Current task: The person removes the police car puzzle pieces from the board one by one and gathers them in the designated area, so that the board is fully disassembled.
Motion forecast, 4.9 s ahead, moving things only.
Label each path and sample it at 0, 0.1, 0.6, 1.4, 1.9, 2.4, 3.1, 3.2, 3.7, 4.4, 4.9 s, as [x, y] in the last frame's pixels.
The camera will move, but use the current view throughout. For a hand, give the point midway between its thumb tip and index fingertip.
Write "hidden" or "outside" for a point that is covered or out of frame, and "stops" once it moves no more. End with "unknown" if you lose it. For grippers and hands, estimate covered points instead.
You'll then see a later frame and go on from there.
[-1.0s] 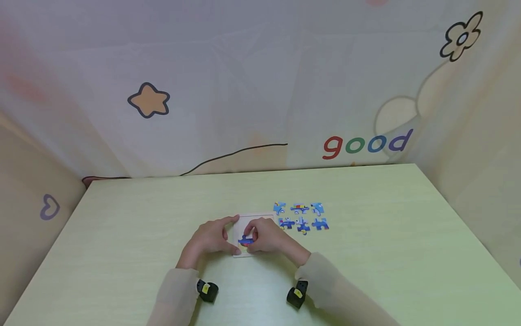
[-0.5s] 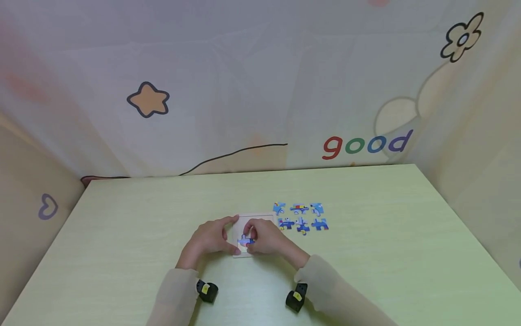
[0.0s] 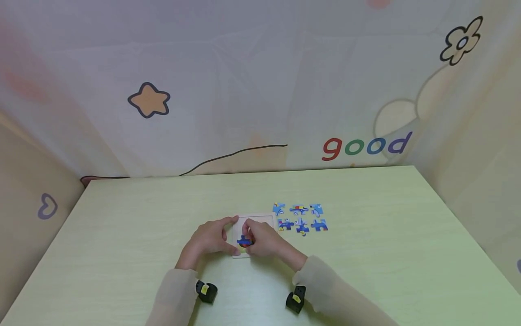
blue and yellow corner puzzle piece: [244, 244] [244, 243] [246, 240] [291, 243] [290, 243] [288, 243] hidden hidden hidden hidden hidden
right hand: [248, 237] [248, 237] [251, 230] [292, 234] [290, 235] [286, 232] [261, 239] stops

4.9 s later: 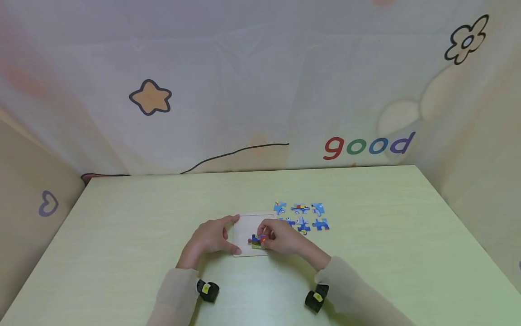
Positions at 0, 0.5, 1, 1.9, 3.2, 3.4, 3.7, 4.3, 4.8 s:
puzzle edge piece with red wheel: [258, 242] [279, 229] [308, 237] [309, 245] hidden hidden hidden hidden [310, 245]
red, blue and yellow corner puzzle piece: [271, 242] [271, 242] [271, 242] [271, 242] [270, 241] [270, 241] [270, 241] [285, 235] [315, 233]
right hand: [263, 235] [282, 223] [309, 229] [310, 239] [272, 237] [273, 237] [274, 235] [286, 227] [315, 226]

